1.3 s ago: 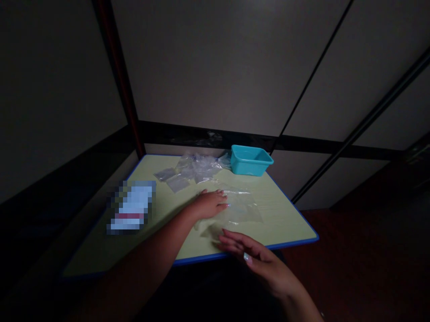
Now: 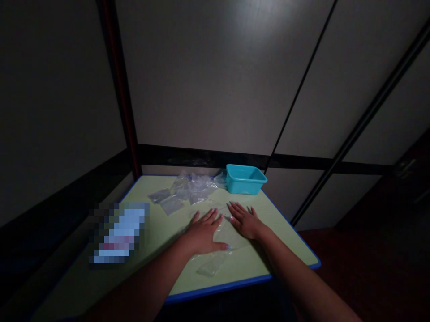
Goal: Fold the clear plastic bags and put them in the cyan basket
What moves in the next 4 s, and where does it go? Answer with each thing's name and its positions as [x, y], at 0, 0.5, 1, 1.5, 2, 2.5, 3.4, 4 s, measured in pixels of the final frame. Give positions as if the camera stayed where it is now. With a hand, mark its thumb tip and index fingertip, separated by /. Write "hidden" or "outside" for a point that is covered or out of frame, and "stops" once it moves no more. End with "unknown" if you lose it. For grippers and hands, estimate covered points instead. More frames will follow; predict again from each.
left hand: [229, 249]/[224, 215] [222, 236]/[216, 210] [214, 224]/[206, 207] [221, 226]/[219, 210] [224, 227]/[218, 209] [230, 222]/[225, 205] [224, 219]/[221, 206] [227, 228]/[227, 212]
right hand: [230, 217]/[229, 204] [231, 220]/[232, 205] [230, 223]/[237, 204] [227, 229]/[233, 206] [228, 231]/[234, 205] [221, 234]/[225, 204] [233, 218]/[234, 204] unknown

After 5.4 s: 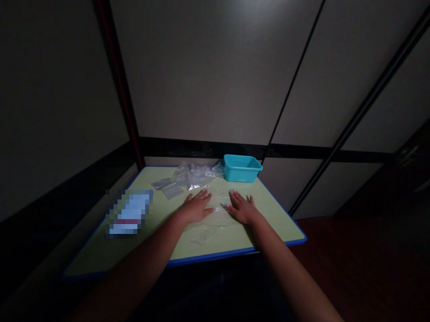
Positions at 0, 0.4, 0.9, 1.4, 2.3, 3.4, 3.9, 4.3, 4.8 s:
left hand: [214, 209]/[213, 195] [217, 210]/[217, 195] [217, 216]/[217, 198] [216, 212]/[216, 194] [196, 224]/[188, 227] [203, 229]/[201, 228] [196, 228]/[197, 223] [242, 210]/[233, 196] [238, 212]/[227, 196]

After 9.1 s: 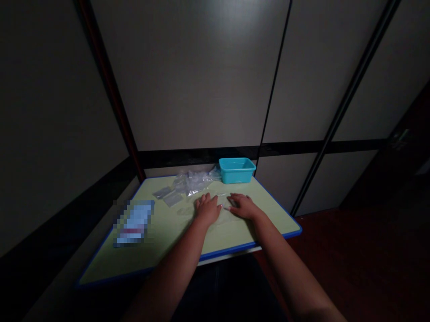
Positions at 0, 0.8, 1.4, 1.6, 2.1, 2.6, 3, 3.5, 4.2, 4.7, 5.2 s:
clear plastic bag: [219, 209] [220, 209] [217, 209] [217, 210] [217, 211] [216, 211] [210, 210] [210, 212] [208, 212] [209, 211] [211, 208]
left hand: [221, 204]/[217, 197] [221, 207]/[219, 200] [223, 208]/[216, 196] [223, 208]/[216, 197] [223, 208]/[216, 197] [214, 205]/[215, 195] [191, 236]/[198, 236] [189, 244]/[195, 246] [188, 242]/[197, 238] [192, 234]/[201, 228] [197, 223]/[201, 218]
right hand: [229, 208]/[228, 197] [229, 212]/[226, 199] [224, 202]/[219, 196] [225, 199]/[221, 195] [225, 201]/[222, 195] [230, 198]/[227, 192] [230, 198]/[227, 191] unknown

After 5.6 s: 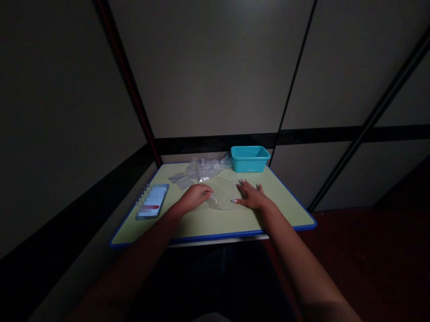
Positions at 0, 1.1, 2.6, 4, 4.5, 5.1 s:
left hand: [209, 195]/[213, 195] [211, 196]/[214, 196] [211, 193]/[215, 192] [214, 200]/[219, 188] [214, 201]/[219, 191] [219, 208]/[218, 190]
right hand: [234, 201]/[236, 185] [225, 203]/[217, 193] [223, 211]/[213, 203] [222, 215]/[214, 208] [225, 223]/[215, 208] [254, 222]/[247, 209]

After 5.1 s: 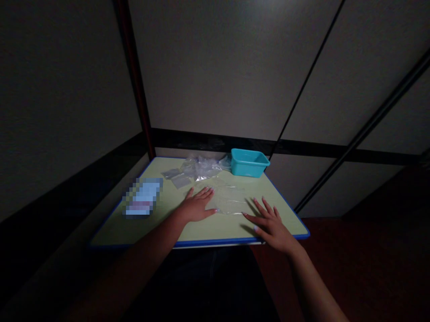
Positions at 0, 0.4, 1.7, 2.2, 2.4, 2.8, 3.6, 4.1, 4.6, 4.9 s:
clear plastic bag: [223, 199] [220, 201] [222, 199] [219, 198] [218, 199] [213, 199] [216, 200] stops
left hand: [215, 211]/[215, 192] [214, 218]/[215, 191] [211, 199]/[210, 182] [211, 205]/[210, 189] [199, 184]/[195, 166] [194, 182]/[187, 164] [213, 203]/[210, 182] [212, 201]/[212, 184] [208, 195]/[210, 186] [212, 202]/[213, 185]
right hand: [252, 229]/[244, 215] [219, 222]/[220, 202] [238, 219]/[239, 203] [220, 207]/[228, 195] [221, 207]/[227, 193] [228, 203]/[235, 188] [219, 209]/[226, 196] [225, 206]/[230, 188] [227, 209]/[229, 197] [229, 208]/[230, 195]

